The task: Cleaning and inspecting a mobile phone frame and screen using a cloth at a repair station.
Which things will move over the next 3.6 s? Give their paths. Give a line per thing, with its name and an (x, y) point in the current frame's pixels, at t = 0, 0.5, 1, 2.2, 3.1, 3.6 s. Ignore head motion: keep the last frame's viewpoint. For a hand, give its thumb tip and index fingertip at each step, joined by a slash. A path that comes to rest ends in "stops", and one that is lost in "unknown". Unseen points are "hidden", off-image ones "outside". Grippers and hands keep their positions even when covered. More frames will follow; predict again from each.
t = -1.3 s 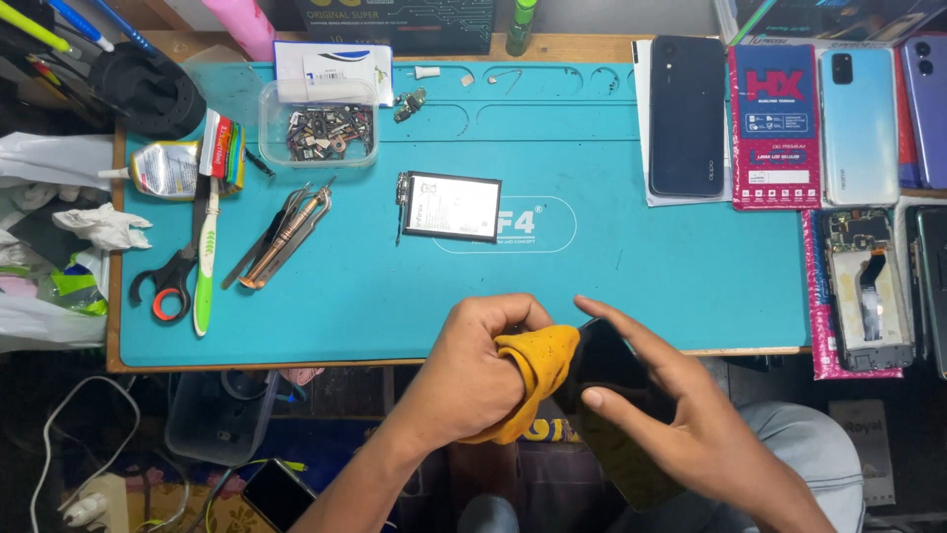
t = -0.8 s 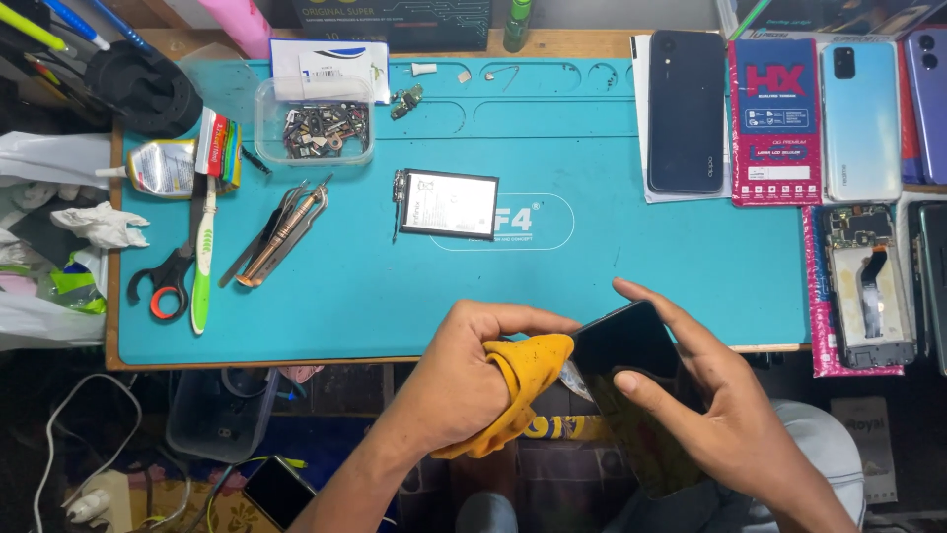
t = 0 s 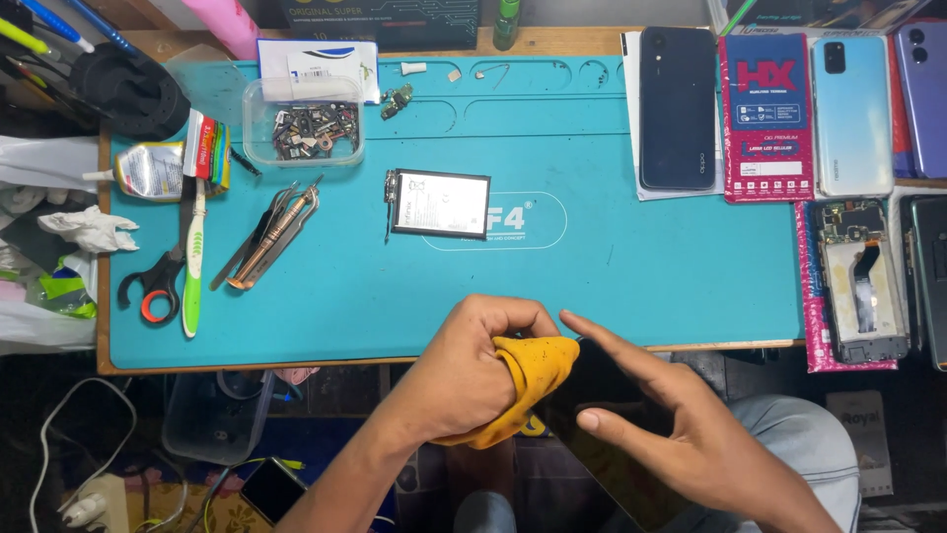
black smartphone: (616, 420) (621, 421) (627, 420) (609, 391) (591, 395) (599, 390)
left hand: (566, 359)/(551, 376) (562, 365)/(562, 370) (565, 371)/(576, 359) (563, 339)/(571, 315) (541, 328)/(552, 319) (550, 336)/(558, 314)
right hand: (579, 417)/(565, 316) (583, 416)/(568, 316) (595, 411)/(581, 307) (601, 361)/(643, 268) (580, 363)/(636, 272) (586, 357)/(634, 268)

